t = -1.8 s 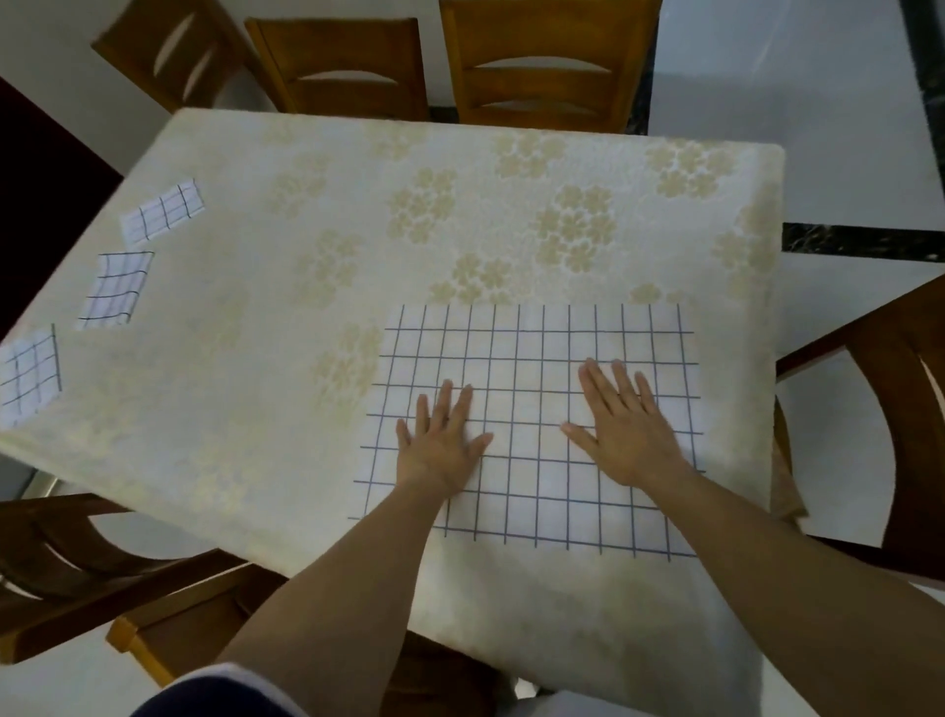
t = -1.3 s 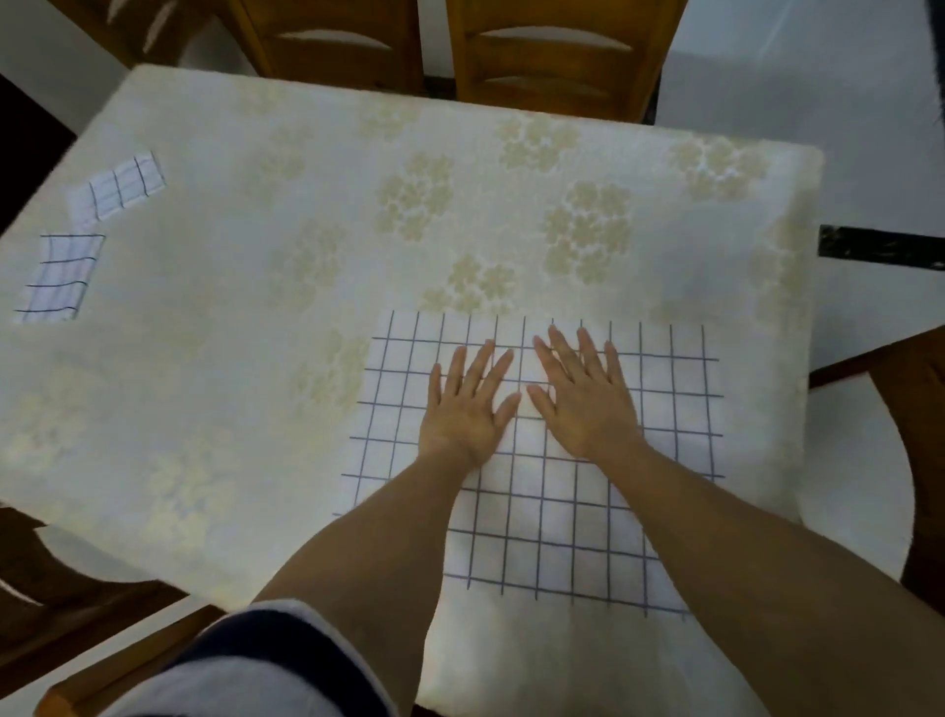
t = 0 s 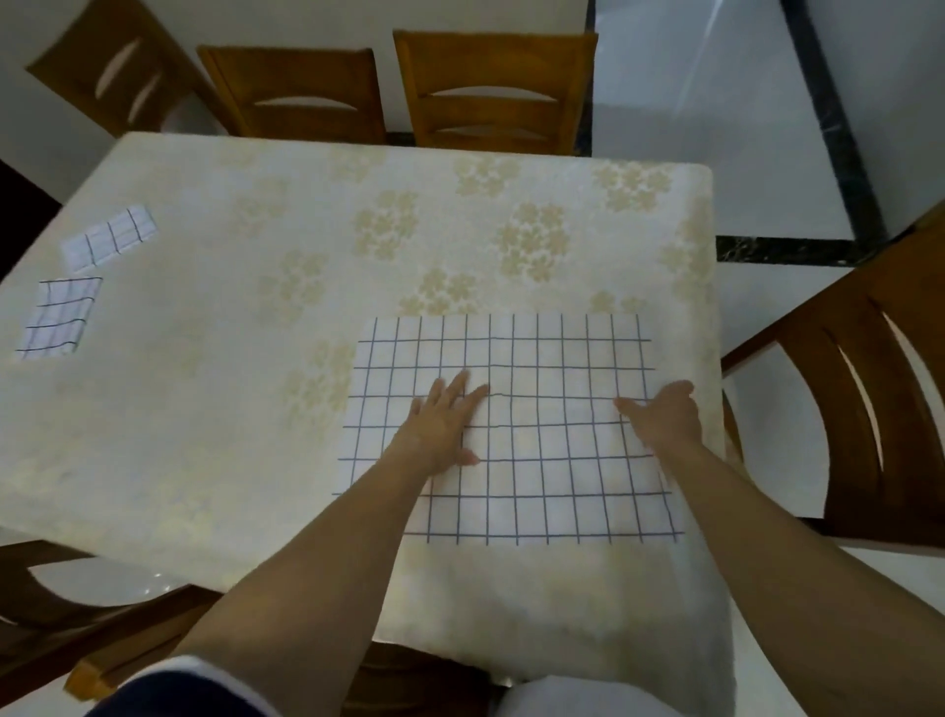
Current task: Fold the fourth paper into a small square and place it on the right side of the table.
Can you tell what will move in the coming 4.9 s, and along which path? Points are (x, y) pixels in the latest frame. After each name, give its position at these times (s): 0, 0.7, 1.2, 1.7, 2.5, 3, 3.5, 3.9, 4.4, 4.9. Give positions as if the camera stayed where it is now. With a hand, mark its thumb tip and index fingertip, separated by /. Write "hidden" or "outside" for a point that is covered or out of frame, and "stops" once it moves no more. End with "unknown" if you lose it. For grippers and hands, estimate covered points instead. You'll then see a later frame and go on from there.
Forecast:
white grid-patterned cloth: (508, 421) (527, 420) (529, 421) (457, 415) (468, 427) (453, 427) (441, 428) (446, 423) stops
left hand: (477, 459)/(482, 382) (512, 464)/(505, 369) (535, 463)/(525, 372) (390, 361)/(428, 380) (383, 434)/(382, 409) (373, 429)/(365, 400) (368, 443)/(357, 394) (528, 481)/(508, 403) (531, 521)/(525, 418) (501, 426)/(520, 386)
right hand: (612, 396)/(675, 393) (685, 379)/(673, 409) (623, 365)/(619, 399) (397, 365)/(400, 331) (451, 466)/(460, 404) (411, 478)/(413, 417) (468, 406)/(474, 368) (515, 412)/(514, 370) (518, 349)/(519, 315) (530, 429)/(547, 434)

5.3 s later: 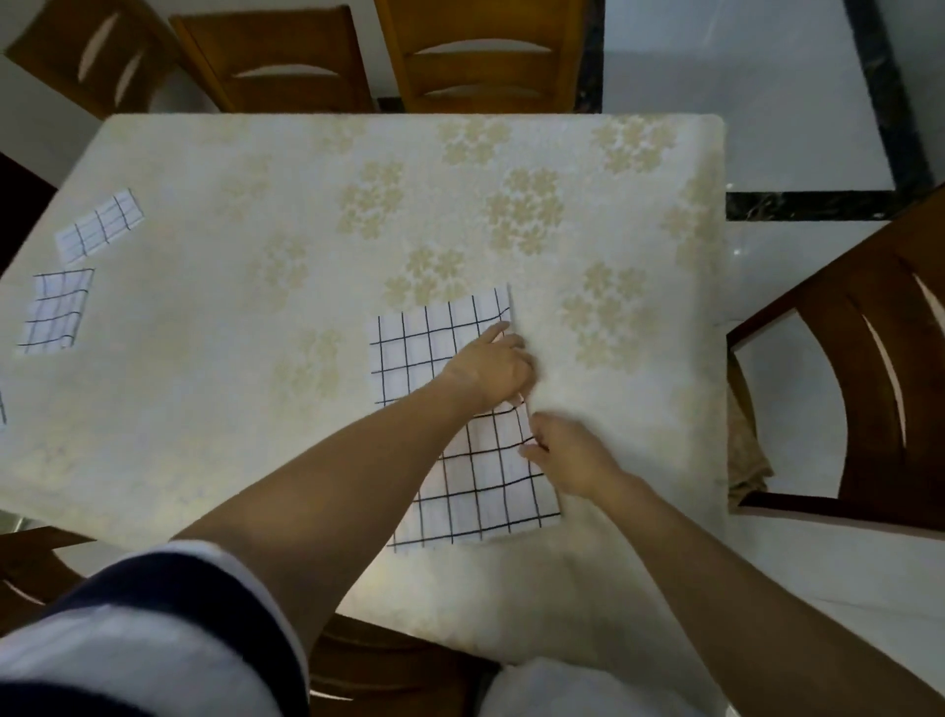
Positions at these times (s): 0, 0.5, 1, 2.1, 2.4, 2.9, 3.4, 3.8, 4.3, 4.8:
white grid-patterned cloth: (461, 414) (579, 443) (538, 415) (544, 414) (545, 409) (500, 419) (478, 431) (476, 426) stops
left hand: (517, 393)/(521, 384) (491, 365)/(480, 371) (499, 357)/(487, 321) (527, 462)/(509, 354) (532, 468)/(511, 353) (530, 432)/(500, 346) (434, 400)/(427, 412) (401, 396)/(399, 385) (437, 436)/(409, 386) (460, 424)/(461, 376)
right hand: (522, 447)/(541, 451) (614, 354)/(650, 361) (550, 350)/(559, 308) (624, 372)/(646, 386) (625, 354)/(640, 379) (509, 358)/(505, 343) (467, 393)/(474, 356) (465, 457)/(473, 391) (471, 409)/(486, 366) (508, 424)/(513, 336)

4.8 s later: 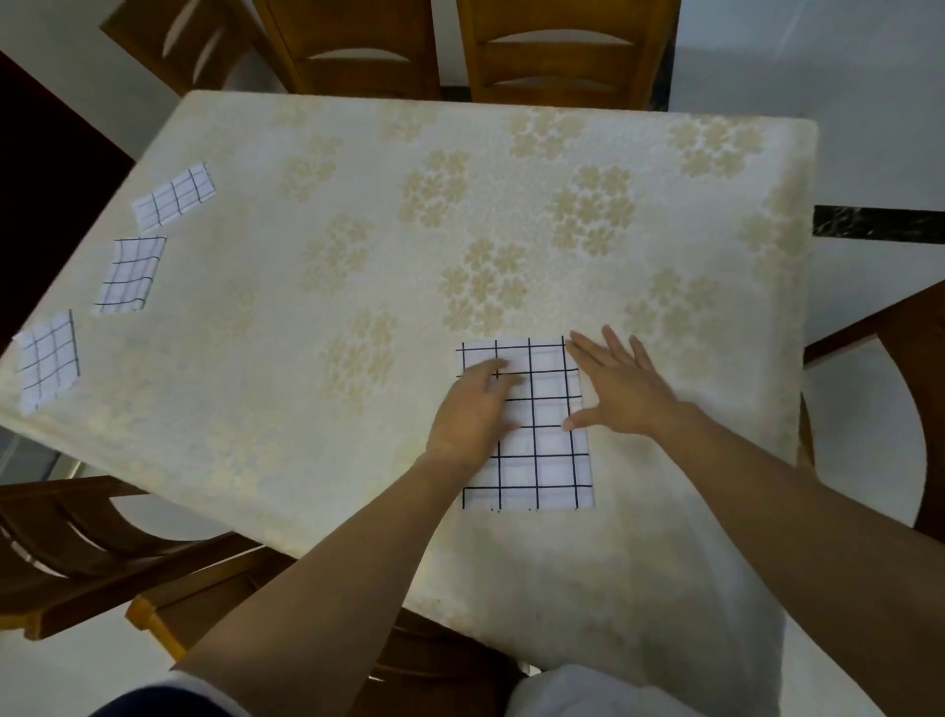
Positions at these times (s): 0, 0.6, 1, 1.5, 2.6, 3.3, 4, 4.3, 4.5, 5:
white grid-patterned cloth: (526, 423) (524, 424) (521, 424) (550, 439) (598, 425) (597, 425) (606, 425) (592, 424) (590, 426) (554, 421)
left hand: (511, 423)/(515, 374) (549, 474)/(581, 395) (562, 418)/(589, 388) (548, 359)/(539, 362) (538, 427)/(520, 373) (587, 472)/(565, 377) (596, 479)/(580, 362) (595, 482)/(577, 359) (594, 482)/(577, 360) (551, 425)/(537, 363)
right hand: (560, 428)/(571, 338) (568, 500)/(598, 391) (563, 442)/(591, 437) (618, 400)/(626, 412) (642, 401)/(665, 362) (629, 387)/(649, 361) (658, 409)/(659, 420) (651, 397)/(645, 403) (639, 396)/(634, 404) (560, 390)/(558, 361)

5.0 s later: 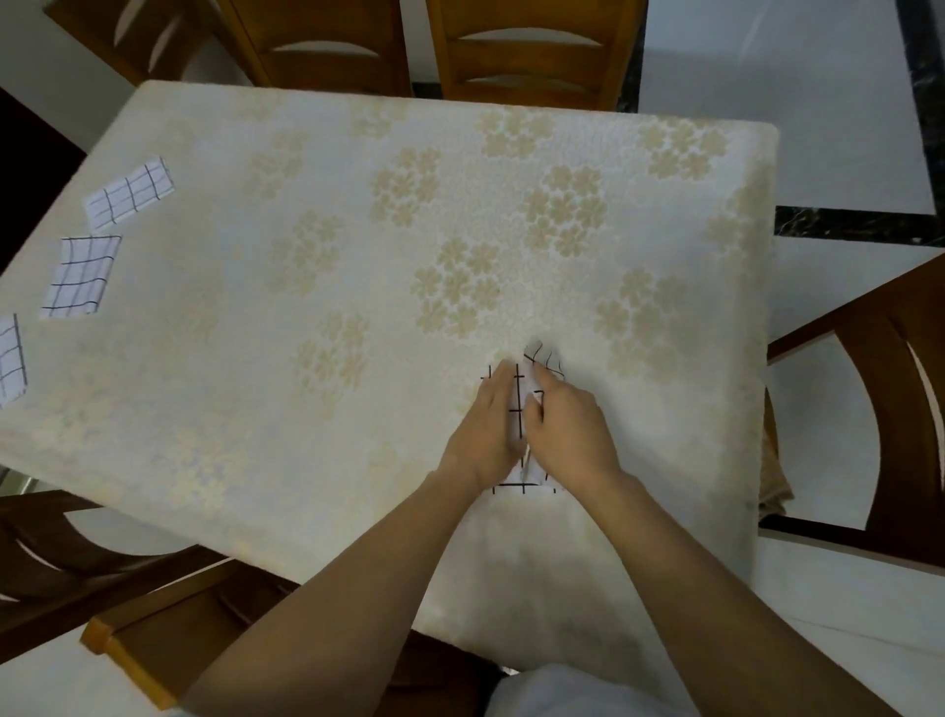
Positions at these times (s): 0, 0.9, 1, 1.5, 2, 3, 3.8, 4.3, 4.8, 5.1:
white grid-patterned cloth: (527, 421) (528, 424) (530, 424) (522, 432) (546, 437) (559, 440) (550, 436) stops
left hand: (525, 425)/(510, 364) (494, 410)/(501, 376) (508, 399)/(517, 375) (544, 378)/(538, 349) (529, 369)/(512, 385) (502, 396)/(492, 410) (500, 443)/(490, 396) (505, 440)/(498, 392) (524, 446)/(524, 401) (507, 439)/(491, 393)
right hand: (533, 391)/(530, 362) (541, 425)/(545, 386) (562, 413)/(571, 386) (558, 415)/(571, 425) (563, 394)/(579, 420) (617, 390)/(634, 416) (613, 417)/(638, 379) (580, 426)/(590, 382) (547, 441)/(555, 397) (571, 426)/(582, 386)

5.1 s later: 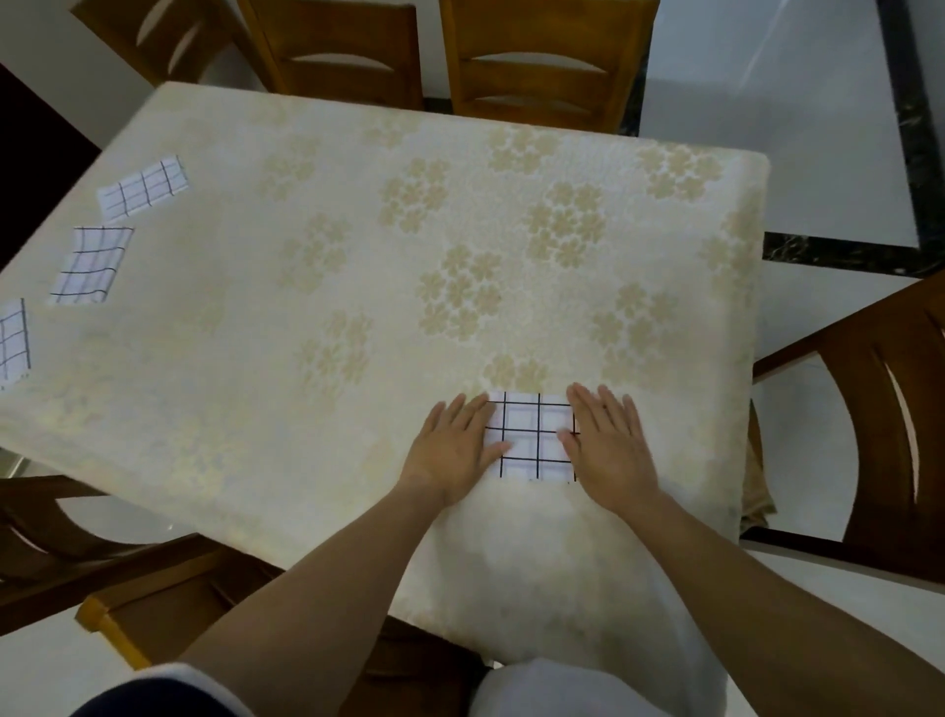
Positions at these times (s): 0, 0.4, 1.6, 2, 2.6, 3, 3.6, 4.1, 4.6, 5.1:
white grid-patterned cloth: (543, 436) (550, 456) outside outside outside outside outside outside outside outside
left hand: (504, 440)/(490, 396) (526, 422)/(522, 408) outside/(34, 643) outside outside outside outside outside outside outside
right hand: (565, 430)/(577, 393) (561, 433)/(568, 424) (136, 632)/(159, 611) outside outside outside outside outside outside outside

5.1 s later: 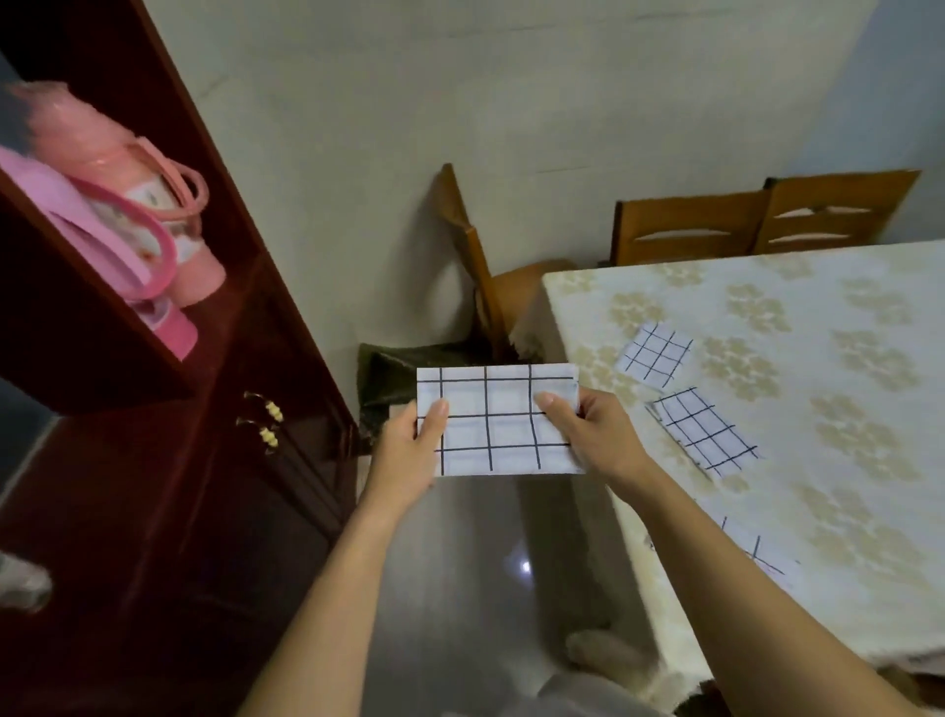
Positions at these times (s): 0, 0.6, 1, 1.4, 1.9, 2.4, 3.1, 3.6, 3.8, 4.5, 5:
white grid-patterned cloth: (499, 420) (506, 323) (563, 262) (595, 261) (598, 286) (600, 288) stops
left hand: (442, 402)/(449, 408) (476, 297)/(479, 309) (533, 249)/(537, 257) (582, 245)/(578, 258) (594, 265)/(600, 265) (592, 278)/(582, 280) (595, 283)/(599, 276) (602, 286)/(623, 281) (590, 297)/(625, 284) (583, 308)/(627, 309) (625, 330)/(642, 327)
right hand: (541, 395)/(533, 412) (541, 314)/(532, 329) (592, 265)/(598, 283) (615, 272)/(611, 281) (597, 321)/(601, 329) (625, 291)/(637, 297) (613, 309)/(612, 315) (606, 305)/(616, 318) (604, 310)/(622, 316) (607, 315)/(625, 317) (663, 369)/(684, 368)

